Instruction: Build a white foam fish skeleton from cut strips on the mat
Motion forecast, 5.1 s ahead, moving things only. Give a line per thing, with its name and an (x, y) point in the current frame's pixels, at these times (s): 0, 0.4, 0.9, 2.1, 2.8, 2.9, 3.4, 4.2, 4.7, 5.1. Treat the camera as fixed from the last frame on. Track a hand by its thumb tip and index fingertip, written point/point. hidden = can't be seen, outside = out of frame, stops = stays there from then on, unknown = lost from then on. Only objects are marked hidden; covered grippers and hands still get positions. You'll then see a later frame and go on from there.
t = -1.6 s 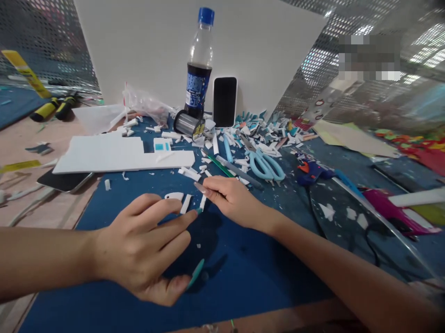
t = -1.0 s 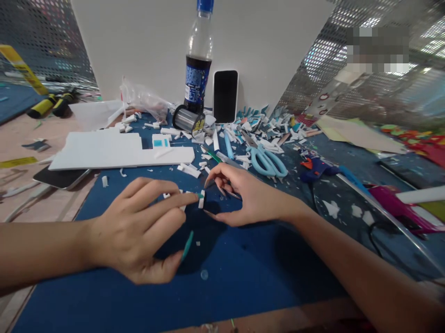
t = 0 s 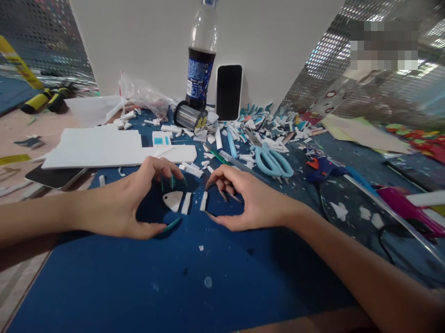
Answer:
left hand: (163, 218)/(168, 183) (169, 212)/(172, 184) (168, 213)/(172, 183) (169, 214)/(171, 184) (170, 215)/(167, 184) (170, 216)/(168, 185) (174, 220)/(178, 191) (176, 219)/(181, 193) (176, 218)/(192, 201) (176, 218)/(195, 205)
right hand: (214, 218)/(209, 186) (211, 217)/(207, 188) (210, 217)/(214, 185) (219, 216)/(205, 183) (199, 198)/(209, 197) (198, 201)/(209, 196) (207, 194)/(213, 190) (209, 197)/(215, 191) (210, 201)/(215, 191) (210, 201)/(214, 191)

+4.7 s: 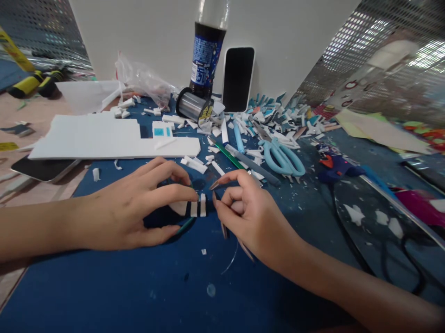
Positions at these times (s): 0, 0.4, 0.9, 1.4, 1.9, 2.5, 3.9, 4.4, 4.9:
left hand: (177, 218)/(195, 201) (177, 219)/(198, 205) (178, 218)/(198, 206) (177, 217)/(196, 194) (177, 213)/(187, 184) (176, 215)/(188, 184) (170, 212)/(184, 184) (170, 212)/(185, 182) (173, 212)/(183, 178)
right hand: (215, 200)/(220, 190) (215, 200)/(219, 189) (216, 199)/(216, 187) (229, 188)/(233, 176) (211, 227)/(210, 184) stops

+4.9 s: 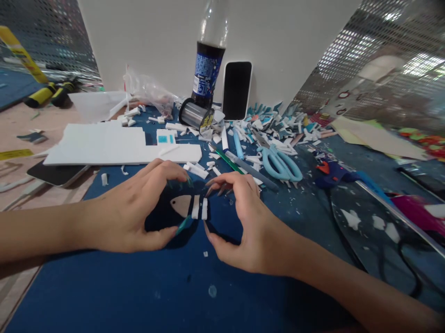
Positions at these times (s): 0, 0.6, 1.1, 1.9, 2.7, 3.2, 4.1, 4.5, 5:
large notched white foam sheet: (113, 146) (106, 139) (85, 135) (81, 129) (101, 133) (108, 133) (111, 134) (112, 135) (114, 136)
small white card with blue tape patches: (166, 138) (166, 138) (164, 123) (166, 117) (171, 119) (172, 119) (174, 126) stops
left hand: (176, 215)/(186, 183) (170, 164)/(162, 122) (172, 164)/(154, 104) (172, 164)/(144, 97) (173, 168)/(144, 92) (171, 168)/(147, 95) (171, 168)/(153, 101) (172, 168)/(155, 103) (172, 173)/(154, 101)
right hand: (214, 228)/(213, 188) (244, 180)/(244, 162) (258, 155)/(245, 163) (157, 129)/(173, 131) (167, 133)/(174, 130) (167, 130)/(171, 128) (166, 144)/(180, 141) (164, 143)/(187, 142) (170, 141)/(171, 138)

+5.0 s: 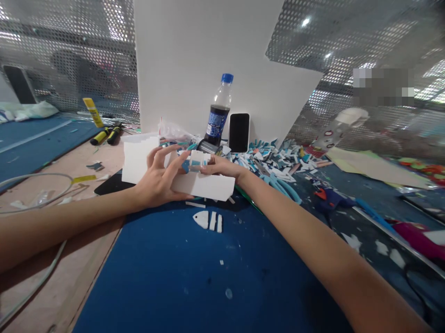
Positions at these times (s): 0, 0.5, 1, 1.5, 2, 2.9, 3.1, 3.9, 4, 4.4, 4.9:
large notched white foam sheet: (162, 169) (157, 166) (152, 171) (140, 169) stops
small white card with blue tape patches: (199, 161) (197, 154) (210, 146) (193, 167) (185, 167) (179, 160) (183, 156) (186, 147) (187, 148) (183, 150) (178, 147)
left hand: (193, 196)/(189, 150) (193, 187)/(186, 145) (194, 189)/(190, 147) (193, 161)/(178, 175) (191, 157)/(185, 175) (183, 146)/(183, 165) (180, 144)/(181, 159) (185, 150)/(181, 166) (185, 151)/(179, 168) (180, 147)/(175, 164) (179, 138)/(174, 160)
right hand: (196, 173)/(193, 169) (192, 154)/(199, 166) (203, 162)/(217, 163) (185, 186)/(210, 185) (187, 179)/(199, 175) (195, 168)/(199, 165) (194, 165)/(197, 162) (190, 139)/(196, 161) (191, 139)/(202, 160) (181, 142)/(190, 168) (186, 145)/(183, 157)

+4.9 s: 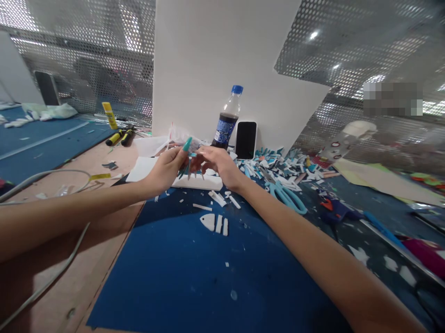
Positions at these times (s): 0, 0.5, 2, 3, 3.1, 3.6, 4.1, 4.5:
small white card with blue tape patches: (191, 152) (192, 154) (192, 156) (196, 173) (196, 175) hidden hidden hidden
left hand: (193, 144)/(185, 163) (193, 147)/(183, 165) (190, 152)/(184, 167) (195, 170)/(188, 185) (196, 172)/(188, 186) (196, 178)/(185, 189) (200, 190)/(191, 188) (195, 187)/(191, 187)
right hand: (198, 151)/(194, 161) (200, 157)/(196, 160) (200, 163)/(197, 164) (221, 151)/(220, 157) (218, 146)/(221, 157) (200, 170)/(201, 188) (196, 174)/(202, 190) (194, 181)/(201, 197)

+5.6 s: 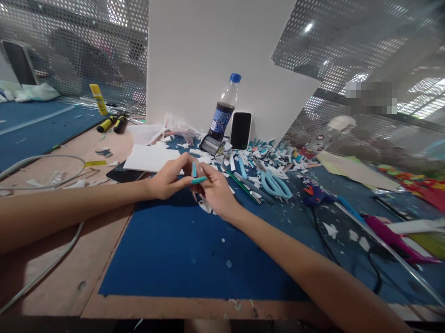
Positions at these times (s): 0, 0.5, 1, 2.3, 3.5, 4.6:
left hand: (197, 178)/(191, 173) (198, 175)/(190, 173) (195, 177)/(209, 156) (205, 213)/(217, 174) (202, 216)/(216, 182) (223, 195)/(237, 167)
right hand: (194, 166)/(198, 182) (194, 169)/(198, 181) (192, 171)/(200, 180) (231, 222)/(241, 199) (232, 223)/(245, 205) (263, 169)/(258, 189)

